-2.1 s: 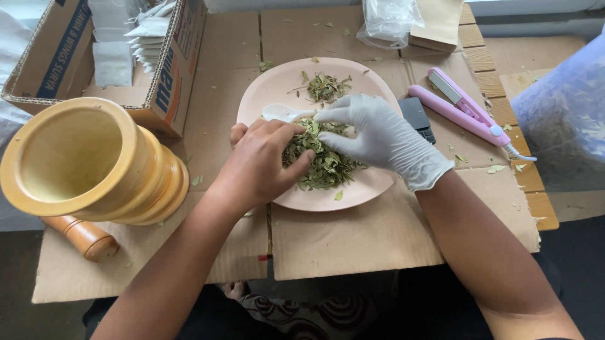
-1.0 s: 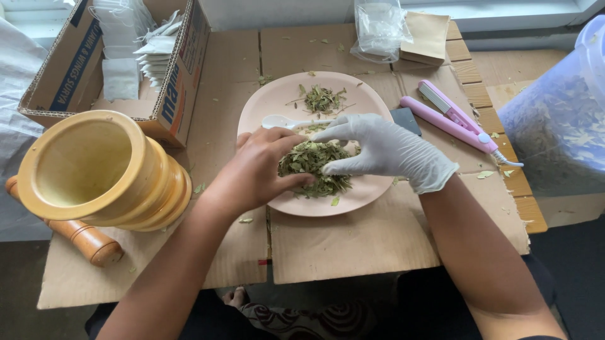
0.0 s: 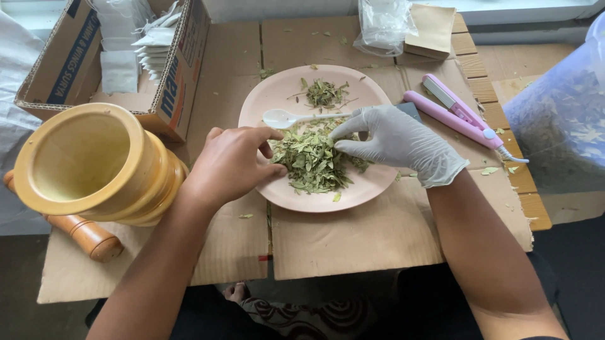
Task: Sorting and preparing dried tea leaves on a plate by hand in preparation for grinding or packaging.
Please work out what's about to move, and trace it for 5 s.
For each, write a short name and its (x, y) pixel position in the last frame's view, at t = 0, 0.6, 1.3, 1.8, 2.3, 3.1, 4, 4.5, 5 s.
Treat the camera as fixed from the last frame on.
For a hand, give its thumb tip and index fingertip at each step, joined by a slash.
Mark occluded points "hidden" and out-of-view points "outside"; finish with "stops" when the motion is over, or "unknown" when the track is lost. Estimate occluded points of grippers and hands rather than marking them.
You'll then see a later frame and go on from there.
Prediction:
left hand: (279, 172)/(282, 139) (274, 169)/(279, 140) (278, 141)/(274, 140) (275, 129)/(268, 132) (279, 136)/(278, 134) (282, 142)/(274, 142) (313, 114)/(320, 123) (317, 119)/(313, 114) (297, 124)/(307, 123)
right hand: (338, 150)/(327, 137) (332, 142)/(320, 135) (327, 138)/(316, 130) (324, 139)/(314, 132) (323, 139)/(314, 132) (326, 142)/(317, 135) (307, 128)/(306, 117) (327, 92)/(326, 92) (343, 109)/(332, 98)

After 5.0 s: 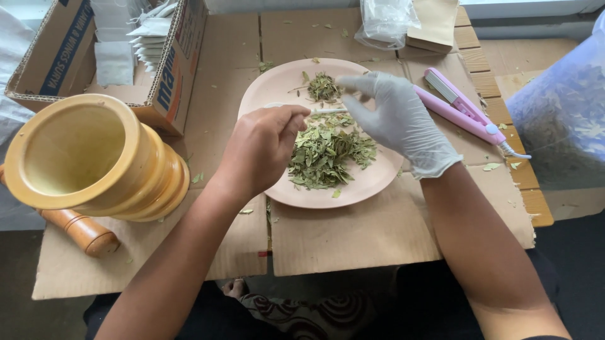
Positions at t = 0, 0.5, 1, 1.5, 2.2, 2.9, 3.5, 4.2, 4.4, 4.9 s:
left hand: (299, 116)/(309, 116) (326, 156)/(308, 140) (304, 180)/(292, 140) (290, 159)/(296, 144) (292, 147)/(301, 140) (287, 165)/(291, 156) (290, 168)/(275, 163) (286, 124)/(288, 120) (311, 160)/(307, 131) (299, 148)/(302, 136)
right hand: (346, 102)/(334, 91) (355, 132)/(336, 129) (377, 151)/(360, 135) (372, 139)/(362, 133) (345, 160)/(336, 151) (338, 143)/(329, 130) (343, 130)/(327, 122) (320, 134)/(307, 127) (323, 149)/(310, 140) (327, 134)/(316, 124)

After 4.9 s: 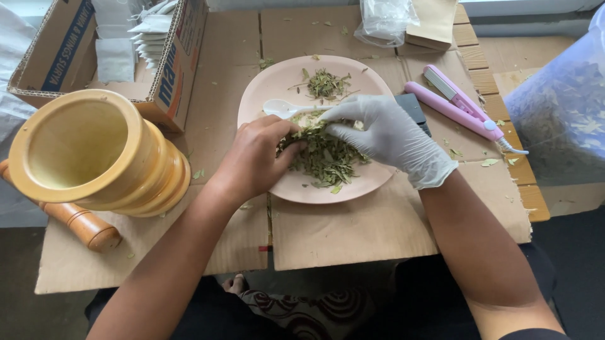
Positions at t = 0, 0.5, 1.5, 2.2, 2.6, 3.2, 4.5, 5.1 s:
large pile of dried green tea leaves: (320, 151) (323, 155) (319, 142) stops
left hand: (298, 146)/(300, 133) (327, 190)/(310, 136) (298, 137)/(300, 125) (295, 179)/(291, 127) (291, 160)/(290, 139) (290, 152)/(293, 133) (313, 147)/(313, 140) (305, 139)/(302, 135)
right hand: (326, 132)/(315, 121) (335, 186)/(315, 131) (326, 125)/(311, 112) (332, 125)/(316, 105) (333, 127)/(319, 102) (351, 149)/(337, 140) (329, 145)/(333, 138) (329, 135)/(327, 125)

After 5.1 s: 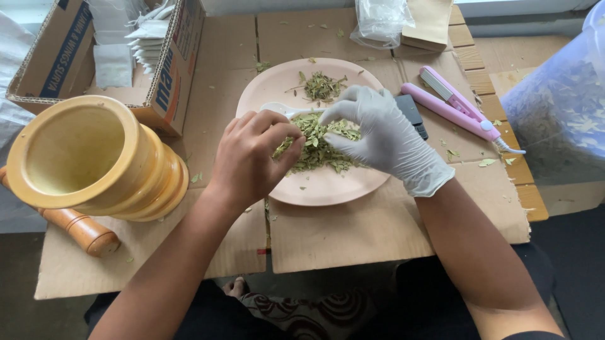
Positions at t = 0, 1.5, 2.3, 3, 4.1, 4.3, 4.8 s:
large pile of dried green tea leaves: (316, 142) (317, 141) (317, 141) (315, 143) (300, 142) (302, 141) (312, 138)
left hand: (302, 141)/(298, 137) (279, 154)/(282, 145) (299, 163)/(307, 133) (287, 148)/(303, 116) (288, 170)/(295, 117) (288, 166)/(294, 129) (306, 152)/(303, 148)
right hand: (326, 137)/(324, 127) (352, 144)/(344, 139) (331, 146)/(319, 133) (334, 132)/(323, 123) (314, 158)/(312, 148) (316, 154)/(313, 150) (312, 150)/(306, 148)

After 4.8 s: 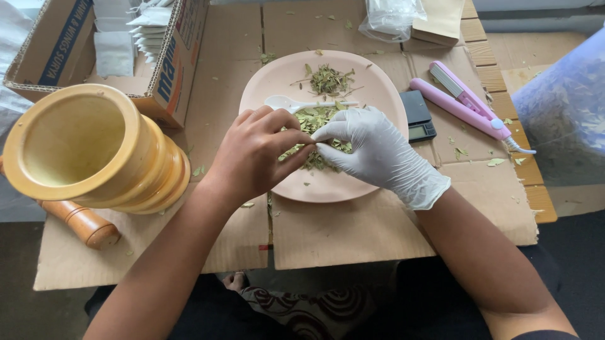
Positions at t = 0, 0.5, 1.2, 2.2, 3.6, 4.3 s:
large pile of dried green tea leaves: (317, 134) (317, 140) (325, 138) (322, 139) (332, 146) (332, 146)
left hand: (311, 148)/(307, 145) (289, 137)/(288, 135) (310, 153)/(298, 129) (295, 142)/(299, 125) (330, 108)/(329, 114) (335, 73)/(327, 37)
right hand: (317, 147)/(311, 144) (338, 130)/(326, 123) (336, 159)/(331, 125) (335, 121)/(323, 107) (343, 106)/(338, 97) (386, 55)/(362, 28)

